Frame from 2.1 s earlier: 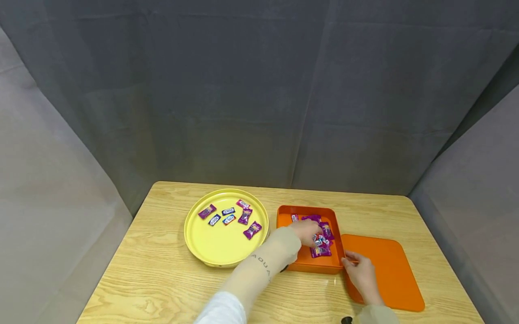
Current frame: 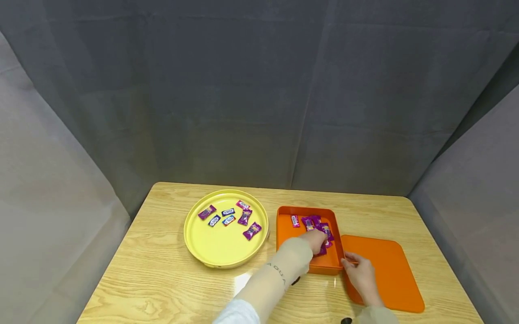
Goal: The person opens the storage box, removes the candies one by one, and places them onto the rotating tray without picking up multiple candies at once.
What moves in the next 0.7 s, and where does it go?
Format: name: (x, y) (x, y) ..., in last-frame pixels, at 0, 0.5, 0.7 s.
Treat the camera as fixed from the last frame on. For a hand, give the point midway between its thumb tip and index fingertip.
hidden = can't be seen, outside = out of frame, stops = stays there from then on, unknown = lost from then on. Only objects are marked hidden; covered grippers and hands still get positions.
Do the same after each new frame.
left hand: (329, 244) (330, 231) unknown

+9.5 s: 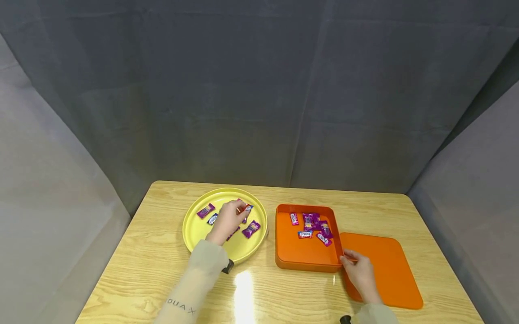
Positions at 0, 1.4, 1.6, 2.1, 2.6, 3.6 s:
left hand: (257, 210) (206, 223) (207, 223) (209, 223) (210, 221) (248, 187)

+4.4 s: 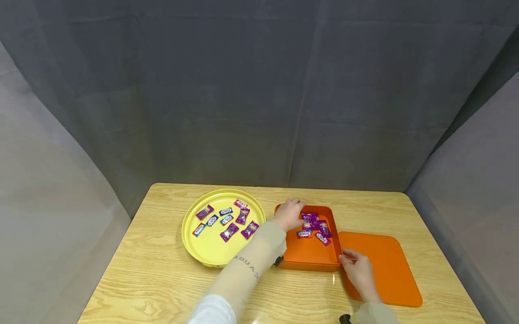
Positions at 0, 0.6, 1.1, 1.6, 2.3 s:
small red, blue and white candy: (304, 234) (304, 234) hidden hidden (298, 222)

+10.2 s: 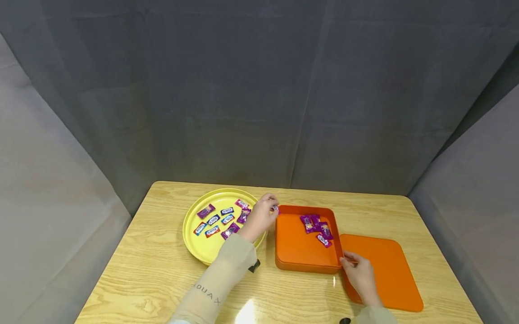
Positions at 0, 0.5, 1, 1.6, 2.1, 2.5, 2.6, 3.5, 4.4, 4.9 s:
small pink and white candy: (274, 208) (236, 221) (223, 238) (218, 247) stops
left hand: (285, 205) (248, 217) (234, 234) (228, 242) (229, 244) (234, 236) (238, 232) (305, 212) (319, 232) (321, 234)

